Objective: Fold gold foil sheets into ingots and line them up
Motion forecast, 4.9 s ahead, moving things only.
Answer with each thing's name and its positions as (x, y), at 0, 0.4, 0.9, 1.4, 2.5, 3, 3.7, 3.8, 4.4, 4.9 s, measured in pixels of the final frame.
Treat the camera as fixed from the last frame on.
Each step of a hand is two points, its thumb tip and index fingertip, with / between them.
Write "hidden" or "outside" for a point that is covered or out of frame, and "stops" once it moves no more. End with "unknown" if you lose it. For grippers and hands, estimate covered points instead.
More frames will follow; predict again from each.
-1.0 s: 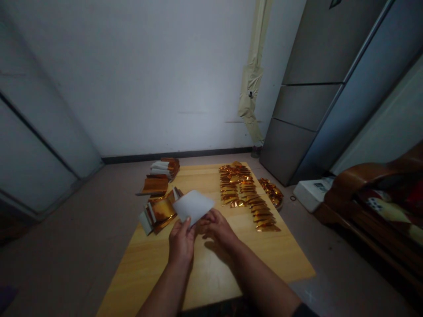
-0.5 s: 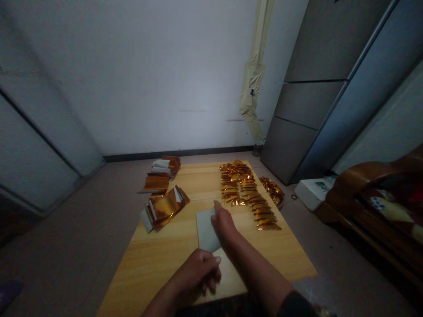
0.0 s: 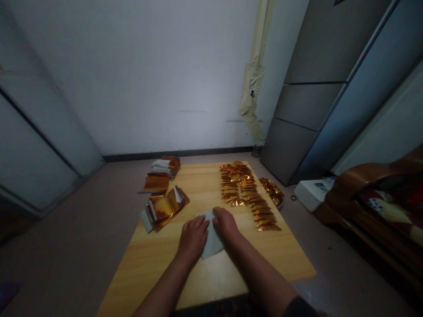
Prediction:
gold foil sheet with white backing: (210, 234) (212, 231) (212, 232) (214, 229) (209, 221) stops
left hand: (205, 230)/(210, 222) (205, 229)/(212, 219) (208, 230)/(211, 219) (210, 234)/(212, 218) (197, 227)/(206, 219) (202, 226)/(206, 221) (201, 227)/(204, 221) (201, 227)/(203, 220) (201, 228)/(205, 222) (199, 223)/(204, 216)
right hand: (216, 221)/(212, 211) (225, 234)/(219, 226) (223, 229)/(219, 229) (228, 240)/(221, 230) (215, 215)/(217, 217) stops

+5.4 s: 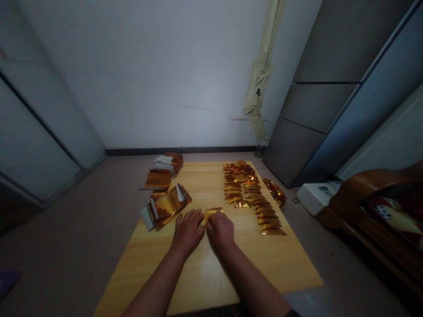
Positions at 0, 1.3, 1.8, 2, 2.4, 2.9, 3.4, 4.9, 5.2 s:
left hand: (201, 225)/(205, 216) (201, 225)/(204, 215) (202, 225)/(204, 215) (199, 226)/(204, 214) (198, 229)/(204, 215) (202, 229)/(204, 215) (201, 226)/(205, 216) (200, 211)/(200, 216) (201, 211)/(200, 215)
right hand: (210, 222)/(210, 223) (231, 221)/(227, 217) (210, 226)/(212, 224) (214, 226)/(214, 225) (225, 226)/(219, 223) (216, 227)/(215, 226) (216, 226)/(214, 226) (219, 209)/(219, 211) (220, 209)/(220, 212)

